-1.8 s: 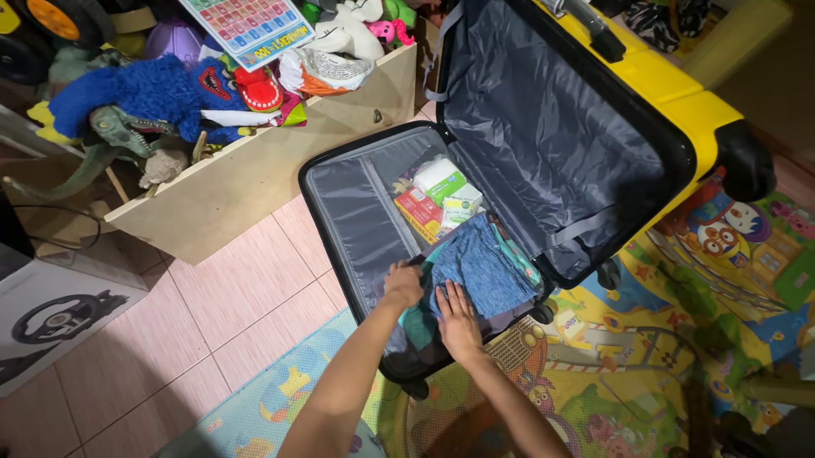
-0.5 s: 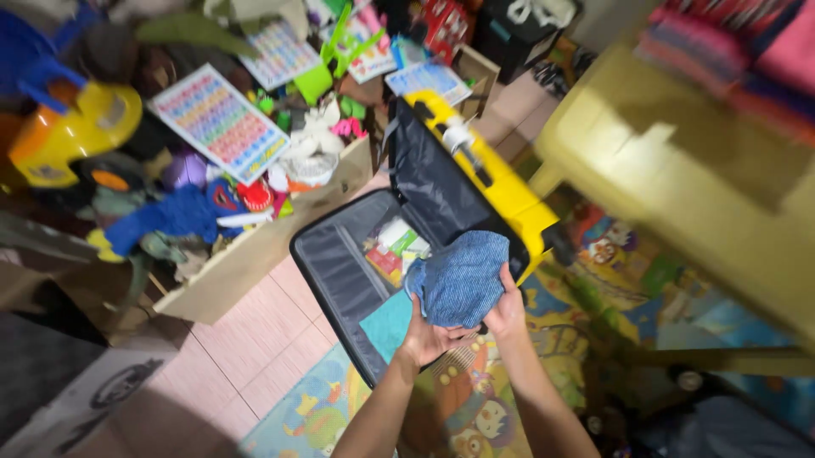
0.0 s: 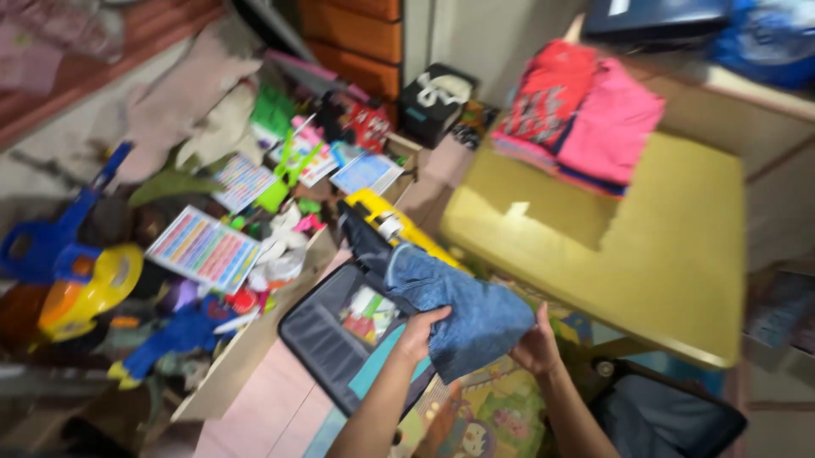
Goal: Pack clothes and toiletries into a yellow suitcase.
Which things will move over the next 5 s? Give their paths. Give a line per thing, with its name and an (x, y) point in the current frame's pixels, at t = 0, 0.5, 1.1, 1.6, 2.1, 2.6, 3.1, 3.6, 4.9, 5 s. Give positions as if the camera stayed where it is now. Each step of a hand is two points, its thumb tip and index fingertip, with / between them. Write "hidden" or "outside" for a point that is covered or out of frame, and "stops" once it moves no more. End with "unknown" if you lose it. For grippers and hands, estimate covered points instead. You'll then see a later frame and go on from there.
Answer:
blue heathered shirt: (466, 316) (596, 247) (644, 133) (605, 139) (612, 136) (619, 118) stops
teal shirt: (378, 366) (378, 366) (378, 366) (378, 366) (378, 366) (378, 366) (378, 366) (378, 366) (404, 344) (405, 343)
left hand: (449, 308)/(457, 301) (592, 238)/(592, 231) (640, 100)/(636, 92) (578, 159)/(564, 129) (574, 166)/(572, 130) (544, 201)/(539, 159) (464, 285)/(449, 245) (383, 356)/(369, 321) (374, 373)/(360, 359) (377, 375)/(365, 363)
right hand: (545, 301)/(499, 301) (632, 246)/(618, 227) (683, 128)/(690, 108) (606, 177)/(619, 169) (606, 188)/(641, 165) (594, 206)/(620, 175) (510, 272)/(526, 234) (417, 345)/(426, 310) (399, 373)/(399, 349) (400, 372)/(400, 349)

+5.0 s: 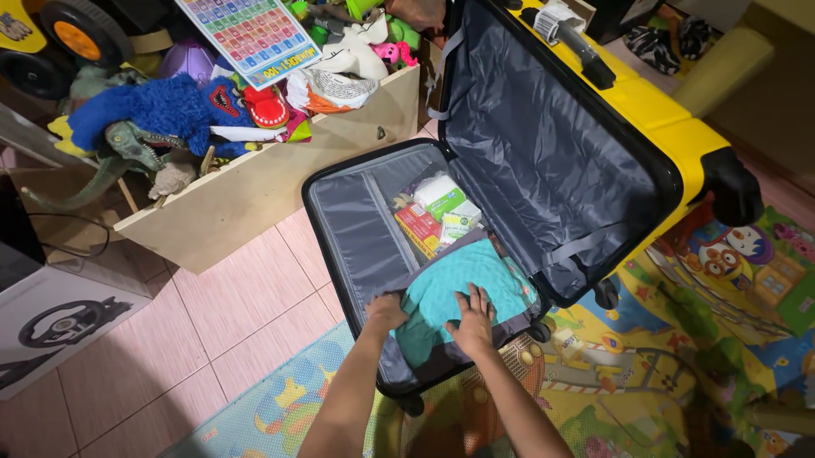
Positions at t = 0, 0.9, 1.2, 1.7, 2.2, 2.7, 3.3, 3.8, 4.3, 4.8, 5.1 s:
teal shirt: (458, 295) (503, 297) (601, 292) outside outside outside outside outside outside stops
left hand: (409, 316)/(398, 294) (465, 277)/(481, 300) (580, 253)/(587, 266) outside unknown
right hand: (446, 325)/(457, 291) (535, 286)/(527, 271) (691, 294)/(657, 259) outside outside outside outside outside outside (791, 169)/outside (564, 288)/(575, 224)

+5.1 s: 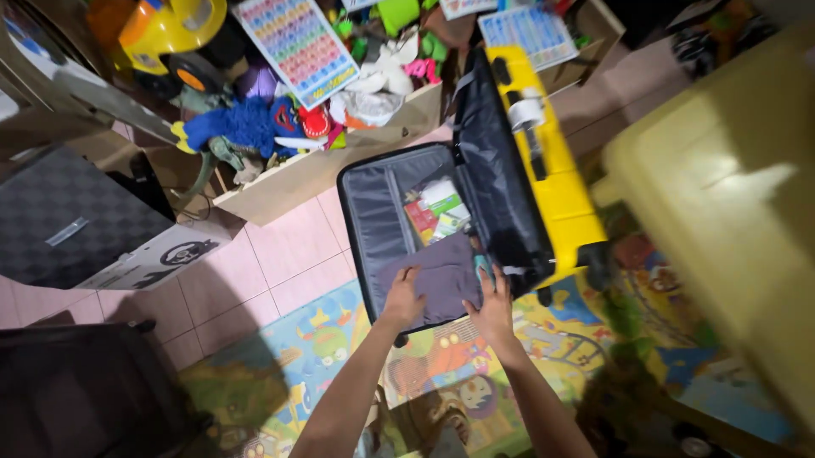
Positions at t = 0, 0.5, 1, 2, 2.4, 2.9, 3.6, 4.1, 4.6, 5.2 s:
gray-purple shirt: (436, 280) (435, 280) (457, 277) (649, 310) outside outside outside outside outside outside
left hand: (424, 296)/(419, 263) (408, 293)/(406, 281) (439, 283)/(436, 275) (572, 272)/(620, 280) outside outside outside outside outside (634, 193)/(643, 120)
right hand: (464, 302)/(479, 265) (438, 300)/(448, 273) (462, 267)/(454, 269) (704, 330)/(699, 288) outside outside outside outside outside (761, 230)/outside

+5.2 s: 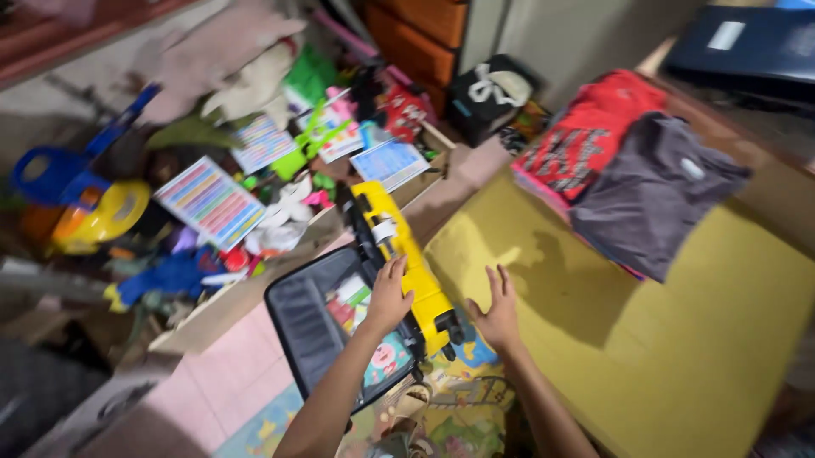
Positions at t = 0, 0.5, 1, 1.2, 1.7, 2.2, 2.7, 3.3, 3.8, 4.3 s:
left hand: (412, 292)/(402, 255) (345, 329)/(329, 295) (279, 302)/(268, 274) (262, 298)/(256, 269) (305, 318)/(304, 292) (354, 373)/(356, 347) (383, 373)/(392, 353) (384, 381)/(399, 364) (381, 392)/(387, 378) (368, 405)/(372, 396)
right hand: (469, 301)/(489, 267) (393, 316)/(399, 280) (330, 295)/(337, 266) (319, 300)/(328, 272) (357, 329)/(370, 304) (388, 382)/(401, 356) (403, 382)/(415, 366) (420, 363)/(424, 358) (399, 388)/(403, 383) (387, 395)/(392, 391)

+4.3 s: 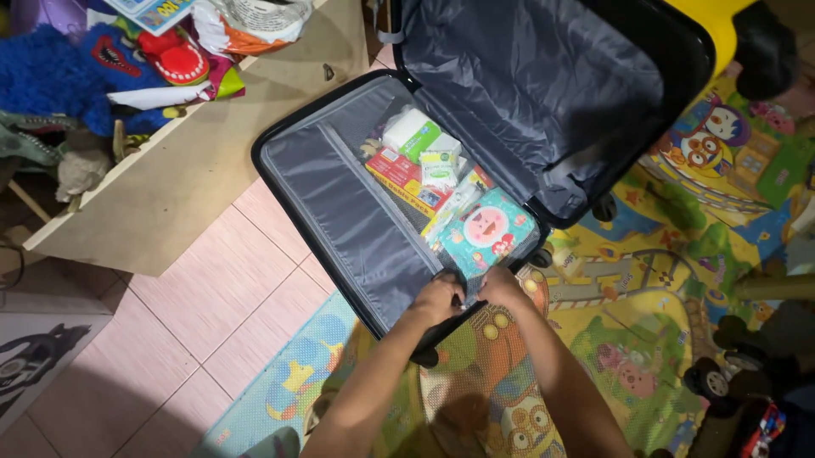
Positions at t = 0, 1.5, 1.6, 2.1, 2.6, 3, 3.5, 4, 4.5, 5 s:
small purple bottle with clear cap: hidden hidden hidden hidden hidden hidden hidden (377, 131) (377, 131) (342, 160)
left hand: (458, 314)/(462, 300) (424, 258)/(429, 256) (432, 258)/(438, 255) (413, 249)/(416, 236) (421, 243)/(422, 244) (394, 209)/(395, 210) (356, 175)/(356, 175) (312, 127)/(303, 120) (374, 152)/(359, 135) (341, 187)/(333, 174)
right hand: (478, 299)/(484, 293) (464, 298)/(471, 287) (456, 282)/(466, 273) (448, 252)/(447, 237) (434, 261)/(436, 244) (415, 241)/(421, 225) (371, 198)/(372, 172) (390, 205)/(382, 181) (418, 185)/(416, 176) (394, 178)/(397, 157)

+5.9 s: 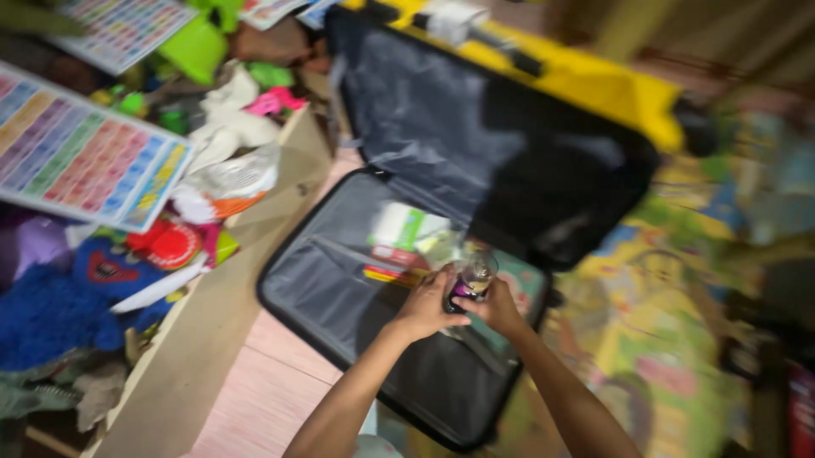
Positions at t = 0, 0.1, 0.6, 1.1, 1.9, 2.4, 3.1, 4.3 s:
small purple bottle with clear cap: (469, 282) (513, 285) outside hidden hidden hidden hidden hidden
left hand: (468, 323)/(448, 262) (497, 329)/(483, 269) outside unknown
right hand: (457, 302)/(460, 284) (490, 308)/(495, 289) outside unknown

